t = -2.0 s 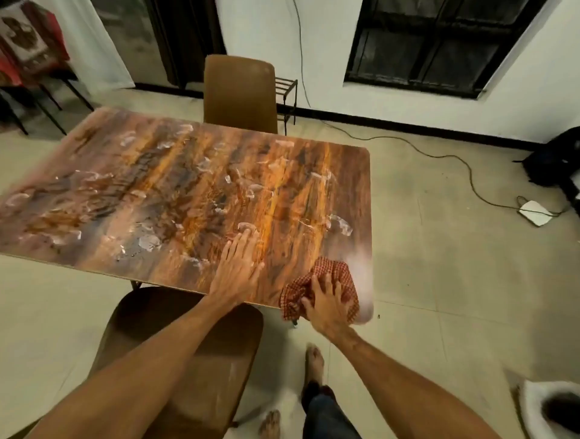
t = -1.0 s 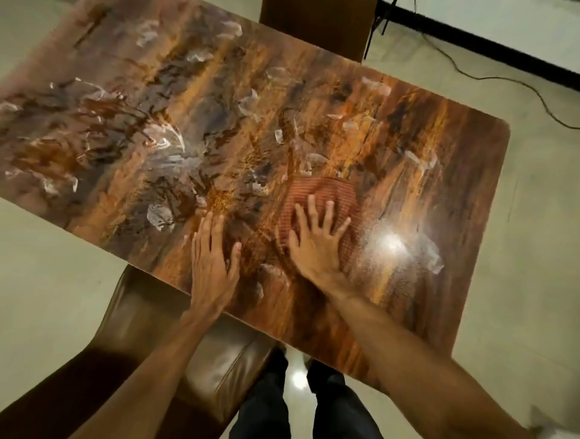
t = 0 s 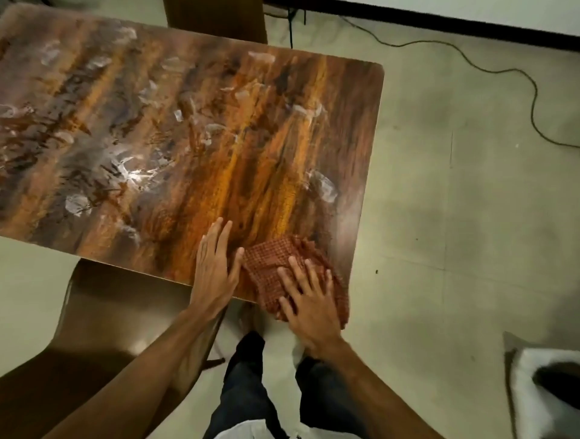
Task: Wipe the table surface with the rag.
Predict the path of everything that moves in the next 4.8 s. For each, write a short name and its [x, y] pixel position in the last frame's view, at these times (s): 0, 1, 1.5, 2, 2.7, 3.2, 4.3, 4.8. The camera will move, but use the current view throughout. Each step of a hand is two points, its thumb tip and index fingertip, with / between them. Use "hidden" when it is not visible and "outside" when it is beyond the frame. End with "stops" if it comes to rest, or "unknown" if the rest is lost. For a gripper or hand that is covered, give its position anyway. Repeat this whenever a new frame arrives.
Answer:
red checkered rag: [295, 277] [284, 185] [282, 156] [270, 126] [347, 101] [331, 160] [303, 169] [270, 127]
left hand: [240, 248]/[229, 223] [183, 167]/[172, 144] [191, 134]/[182, 114] [219, 114]/[209, 94] [302, 116]/[287, 97] [273, 181]/[255, 165] [266, 182]/[250, 162] [245, 121]/[226, 112]
right hand: [282, 296]/[283, 265] [254, 184]/[271, 167] [257, 152]/[273, 134] [246, 131]/[250, 111] [337, 108]/[335, 90] [323, 173]/[320, 147] [285, 185]/[282, 161] [255, 141]/[243, 124]

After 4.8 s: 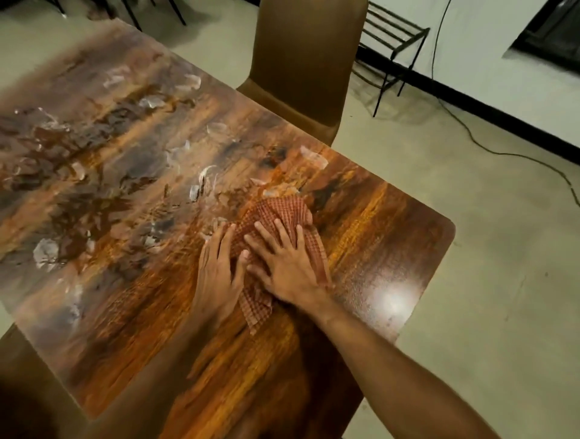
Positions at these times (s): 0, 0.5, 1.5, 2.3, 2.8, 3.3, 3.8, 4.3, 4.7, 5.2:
red checkered rag: [279, 252] [281, 180] [415, 231] [410, 224] [382, 276] [318, 382] [174, 385] outside [195, 437] [91, 328]
left hand: [244, 250]/[231, 225] [231, 195]/[218, 173] [313, 207]/[308, 180] [294, 185]/[296, 161] [317, 238]/[319, 209] [243, 331]/[247, 292] [99, 360]/[111, 318] [75, 435]/[95, 381] [21, 410]/[47, 352] outside
right hand: [253, 265]/[251, 236] [264, 180]/[269, 158] [396, 231]/[420, 218] [389, 207]/[416, 197] [360, 290]/[381, 267] [293, 404]/[316, 370] [131, 383]/[160, 348] outside [164, 421]/[200, 394] [65, 310]/[94, 289]

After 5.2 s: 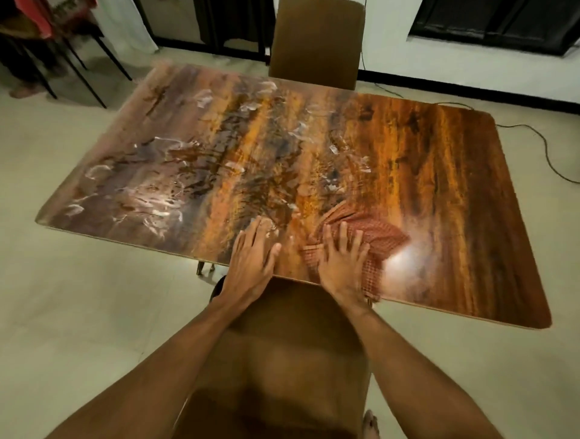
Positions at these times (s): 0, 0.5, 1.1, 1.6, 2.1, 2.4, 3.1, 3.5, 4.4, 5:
red checkered rag: [352, 246] [319, 244] [264, 223] [290, 214] [337, 177] [328, 163] [305, 102] [343, 101] [345, 147] [327, 205]
left hand: [276, 243]/[267, 218] [245, 235]/[240, 211] [229, 205]/[233, 184] [212, 165]/[220, 147] [262, 139]/[266, 126] [280, 128]/[284, 117] [279, 86]/[281, 78] [281, 77]/[285, 69] [287, 115]/[294, 109] [265, 171]/[273, 162]
right hand: [320, 248]/[330, 225] [293, 244]/[303, 222] [249, 225]/[262, 207] [274, 206]/[295, 193] [321, 168]/[343, 162] [311, 155]/[331, 146] [294, 101]/[303, 90] [337, 93]/[350, 85] [326, 143]/[341, 138] [316, 202]/[334, 195]

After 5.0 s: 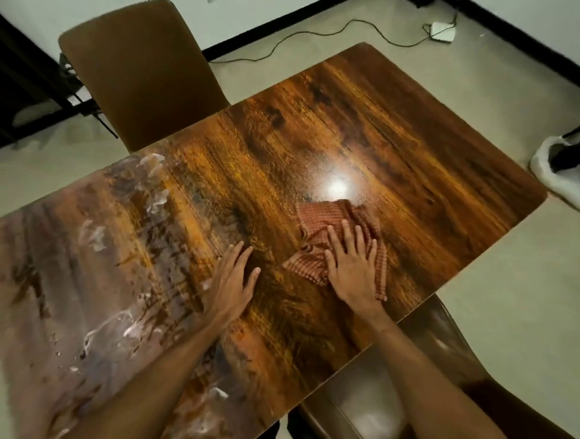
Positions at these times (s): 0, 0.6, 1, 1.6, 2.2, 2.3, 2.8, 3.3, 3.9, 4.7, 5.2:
red checkered rag: [339, 243] [314, 287] [246, 288] [176, 213] [143, 178] [143, 178] [170, 204] [279, 262] [245, 335] [251, 342] [296, 353]
left hand: [258, 266]/[250, 246] [250, 274]/[247, 255] [172, 283]/[173, 265] [123, 254]/[115, 231] [121, 246]/[115, 224] [120, 246]/[115, 225] [115, 251]/[110, 230] [166, 321]/[164, 296] [153, 331]/[158, 303] [117, 347]/[130, 310] [208, 339]/[220, 311]
right hand: [329, 250]/[334, 227] [286, 304]/[293, 274] [221, 300]/[227, 272] [158, 221]/[162, 199] [125, 185]/[125, 165] [119, 187]/[120, 167] [163, 213]/[163, 192] [248, 286]/[254, 258] [219, 343]/[238, 312] [229, 347]/[252, 320] [271, 361]/[293, 335]

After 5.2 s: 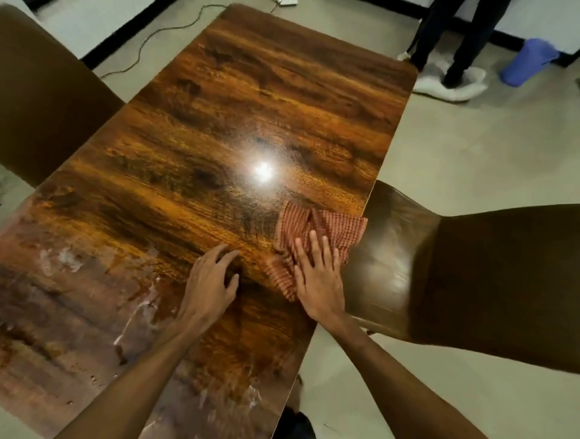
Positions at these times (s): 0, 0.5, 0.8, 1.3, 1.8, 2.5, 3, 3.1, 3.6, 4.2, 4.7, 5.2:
red checkered rag: [314, 246] [282, 276] [208, 273] [80, 239] [23, 226] [56, 322] [140, 374] [155, 381] [7, 286] outside [78, 367] outside
left hand: [238, 271]/[236, 247] [177, 298]/[179, 278] [99, 276]/[103, 257] outside/[8, 245] outside outside [15, 359]/[35, 335] outside/[15, 331] outside outside outside [55, 411]/[80, 383]
right hand: [298, 263]/[304, 237] [256, 283]/[270, 253] [182, 278]/[202, 250] [49, 248]/[63, 220] outside [31, 339]/[46, 304] [117, 388]/[147, 351] [122, 388]/[159, 355] outside outside [54, 372]/[82, 344] outside/[131, 415]

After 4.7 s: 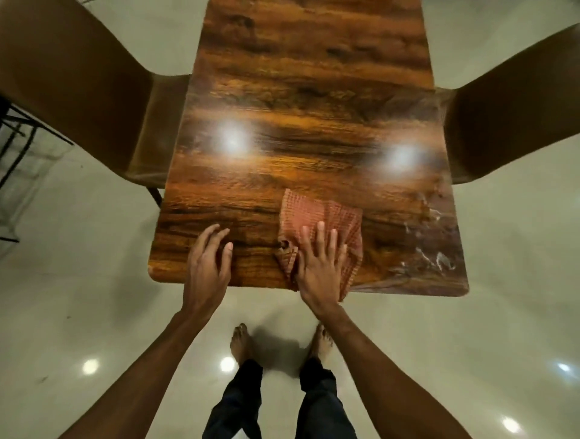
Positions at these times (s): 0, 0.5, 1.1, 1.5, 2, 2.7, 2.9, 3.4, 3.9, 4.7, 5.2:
red checkered rag: [319, 241] [389, 262] [441, 244] [395, 206] [396, 188] [438, 241] [435, 227] [417, 253] [387, 186] [218, 144] [226, 55]
left hand: [229, 246]/[227, 234] [349, 249]/[343, 236] [384, 228]/[378, 216] [358, 200]/[352, 190] [355, 174]/[348, 166] [424, 206]/[405, 202] [421, 237]/[403, 233] [401, 265]/[380, 261] [388, 214]/[361, 215] [262, 152]/[245, 155] [255, 118]/[238, 121]
right hand: [301, 253]/[311, 226] [370, 277]/[376, 251] [433, 246]/[441, 225] [379, 213]/[383, 189] [397, 197]/[391, 174] [443, 263]/[425, 244] [443, 239]/[423, 221] [423, 286]/[399, 273] [390, 192]/[367, 182] [225, 153]/[202, 153] [224, 64]/[208, 51]

